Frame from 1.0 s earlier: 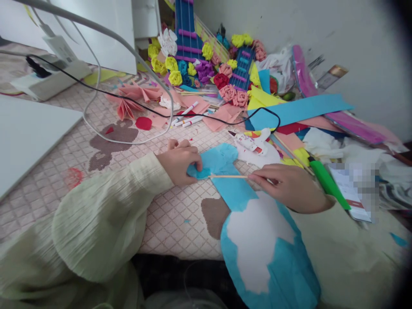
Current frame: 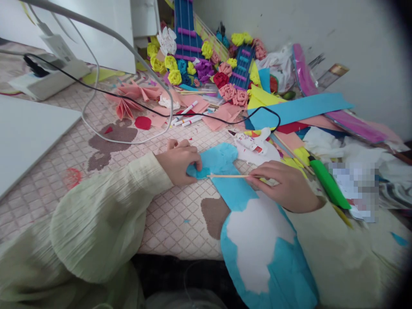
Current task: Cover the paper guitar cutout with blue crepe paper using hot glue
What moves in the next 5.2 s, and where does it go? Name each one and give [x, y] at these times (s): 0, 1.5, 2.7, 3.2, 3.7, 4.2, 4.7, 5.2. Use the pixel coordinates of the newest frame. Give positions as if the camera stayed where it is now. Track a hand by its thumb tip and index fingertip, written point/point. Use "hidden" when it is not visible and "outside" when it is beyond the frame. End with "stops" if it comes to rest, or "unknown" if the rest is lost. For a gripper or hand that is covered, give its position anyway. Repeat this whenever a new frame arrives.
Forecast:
thin wooden stick: [237, 177] [274, 161] [283, 158] [287, 158] [290, 163] [281, 164] stops
left hand: [195, 179]/[197, 172] [209, 177]/[198, 174] [204, 181]/[200, 174] [207, 177]/[204, 179] [203, 186]/[199, 187] [148, 227]/[139, 236] [159, 214]/[164, 221] [199, 178]/[196, 176]
right hand: [251, 178]/[249, 179] [282, 174]/[285, 173] [292, 172]/[293, 170] [295, 172]/[297, 170] [297, 173]/[296, 173] [292, 174]/[289, 174] [287, 176]/[283, 175] [287, 175]/[284, 175]

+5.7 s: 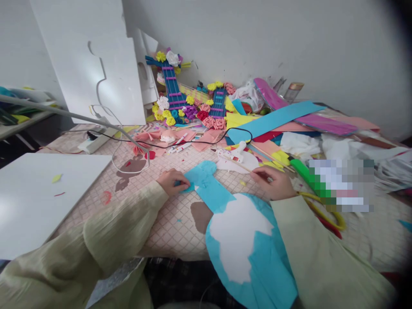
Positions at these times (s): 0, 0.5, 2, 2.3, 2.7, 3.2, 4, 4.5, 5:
left hand: [189, 186]/[189, 187] [192, 188]/[188, 185] [193, 191]/[189, 186] [192, 192]/[189, 186] [193, 191]/[187, 185] [190, 186]/[183, 181] [195, 184]/[185, 182] [193, 185]/[185, 182] [198, 183]/[187, 182]

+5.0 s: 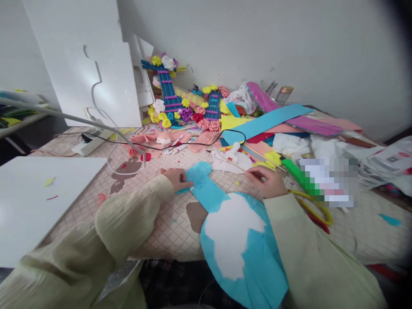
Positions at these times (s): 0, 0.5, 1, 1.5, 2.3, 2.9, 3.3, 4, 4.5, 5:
blue-covered paper guitar cutout: [233, 219] [232, 219] [231, 215] [230, 212] [194, 206] [196, 204] [196, 204] [196, 207] [197, 210] [196, 212]
thin wooden stick: [239, 168] [240, 168] [241, 168] [276, 163] [270, 162] hidden hidden hidden hidden hidden
left hand: [193, 184]/[182, 183] [193, 184]/[182, 183] [193, 185]/[183, 183] [189, 190]/[183, 184] [172, 166]/[180, 151] [195, 140]/[194, 137] [196, 135]/[194, 138] [183, 165]/[183, 167] stops
right hand: [248, 174]/[247, 175] [247, 174]/[248, 175] [247, 173]/[246, 175] [289, 173]/[283, 168] [284, 171]/[280, 165] [309, 213]/[305, 201] [289, 208]/[283, 198] [200, 160]/[196, 160] [202, 164]/[197, 164] [192, 175]/[182, 171]

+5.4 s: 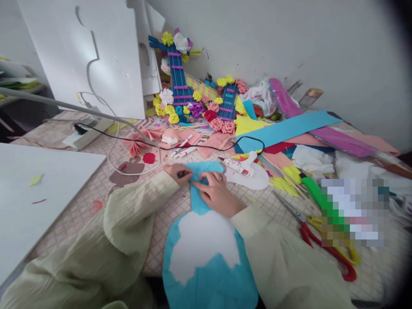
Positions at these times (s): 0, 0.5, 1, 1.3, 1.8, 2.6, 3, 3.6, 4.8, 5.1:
left hand: [192, 175]/[191, 174] [195, 174]/[192, 174] [195, 175]/[193, 174] [195, 174]/[193, 172] [190, 169]/[191, 168] [191, 178]/[192, 177] [190, 175]/[194, 173] [191, 176]/[192, 172] [187, 169]/[189, 162] [187, 167]/[188, 162]
right hand: [203, 190]/[190, 182] [201, 191]/[189, 182] [204, 190]/[192, 181] [203, 190]/[191, 182] [202, 190]/[192, 182] [204, 190]/[191, 181] [204, 190]/[192, 181] [204, 189]/[192, 181] [254, 159]/[235, 156] [255, 159]/[238, 159]

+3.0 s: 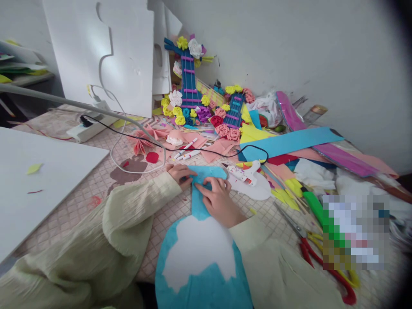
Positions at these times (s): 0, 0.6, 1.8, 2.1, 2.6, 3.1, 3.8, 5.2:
white hot glue gun: [240, 174] [240, 174] [242, 174] [242, 174] [265, 165] [244, 171] [218, 178] [217, 175]
left hand: [192, 179]/[196, 177] [193, 179]/[195, 175] [191, 172]/[192, 165] [190, 170]/[191, 165] [189, 168]/[190, 163] [190, 169]/[190, 166] [190, 171]/[190, 169] [190, 172]/[190, 171]
right hand: [206, 195]/[194, 185] [206, 195]/[194, 184] [258, 168]/[238, 164] [258, 168]/[241, 166] [266, 170]/[261, 165] unknown

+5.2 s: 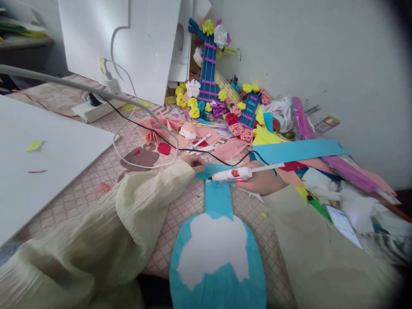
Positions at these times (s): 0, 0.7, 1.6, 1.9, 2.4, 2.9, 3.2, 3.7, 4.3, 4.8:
white hot glue gun: [233, 174] [234, 176] [234, 177] [243, 176] [277, 181] [264, 177] [256, 177] [261, 177] stops
left hand: [204, 168]/[204, 167] [204, 169]/[204, 167] [204, 169]/[204, 168] [205, 170]/[204, 168] [208, 178]/[206, 175] [207, 176]/[202, 175] [206, 176]/[203, 173] [208, 170]/[203, 169] [211, 173]/[209, 171] [209, 177]/[208, 176]
right hand: [237, 181]/[239, 183] [238, 182]/[246, 184] [237, 183]/[247, 185] [247, 182]/[253, 185] [268, 182]/[271, 186] [270, 179]/[265, 172] [271, 177]/[260, 169] [259, 174]/[252, 168] [214, 177]/[212, 178] [213, 181]/[211, 183]

